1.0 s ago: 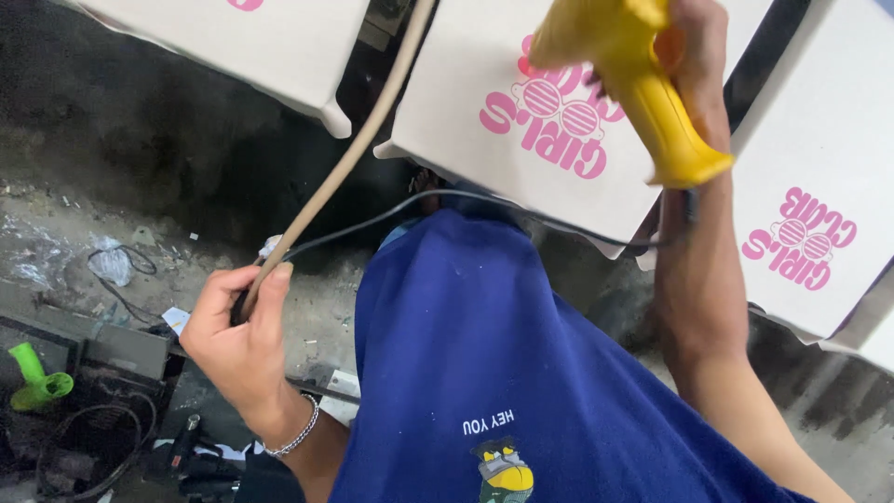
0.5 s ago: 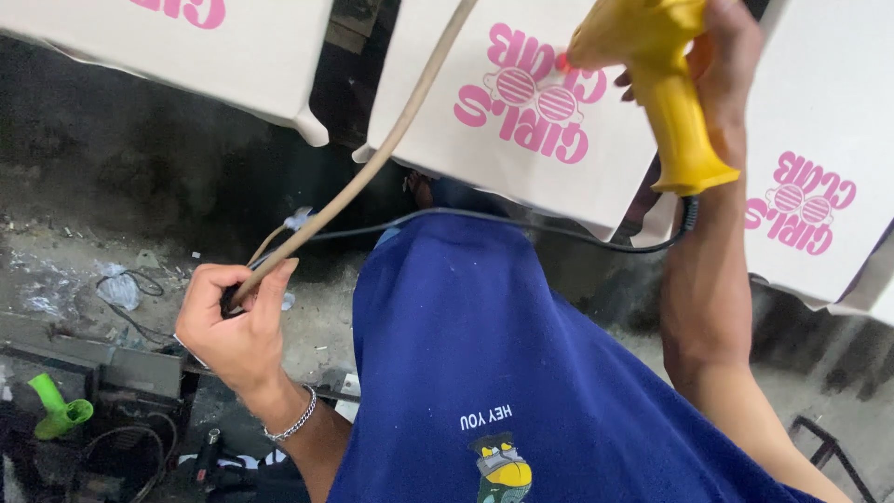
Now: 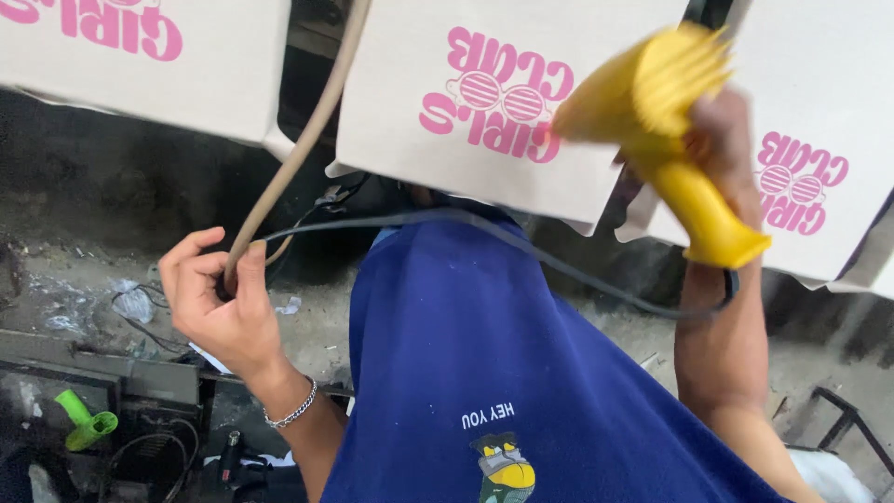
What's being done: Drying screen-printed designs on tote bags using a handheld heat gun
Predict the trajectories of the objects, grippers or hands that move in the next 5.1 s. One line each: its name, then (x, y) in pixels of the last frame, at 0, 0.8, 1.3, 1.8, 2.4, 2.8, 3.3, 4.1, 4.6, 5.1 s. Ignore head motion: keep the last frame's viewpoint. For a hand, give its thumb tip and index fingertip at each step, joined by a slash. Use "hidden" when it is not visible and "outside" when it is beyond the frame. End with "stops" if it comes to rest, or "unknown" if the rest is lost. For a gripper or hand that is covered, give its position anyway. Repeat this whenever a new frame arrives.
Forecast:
yellow heat gun: (657, 126) (318, 83) (165, 7) (101, 15) outside outside outside outside outside outside
beige power cable: (307, 140) outside outside outside outside outside outside outside outside outside
left hand: (258, 238)/(247, 273) outside outside outside outside outside outside outside outside outside
right hand: (683, 101)/(650, 112) (356, 31)/outside outside outside outside outside outside outside outside outside

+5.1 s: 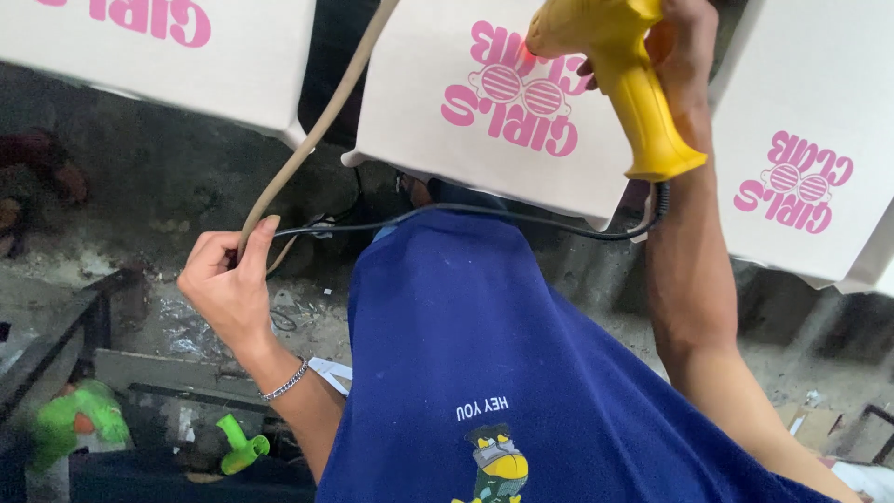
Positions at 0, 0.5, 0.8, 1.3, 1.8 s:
yellow heat gun: (617, 59) (572, 32) outside outside (321, 29)
beige power cable: (319, 131) (334, 122) (335, 88) (171, 89) outside
left hand: (272, 219)/(262, 257) (270, 230)/(258, 246) (253, 210)/(245, 230) (130, 194)/(145, 225) outside
right hand: (657, 8)/(645, 25) outside outside outside (331, 30)/(323, 7)

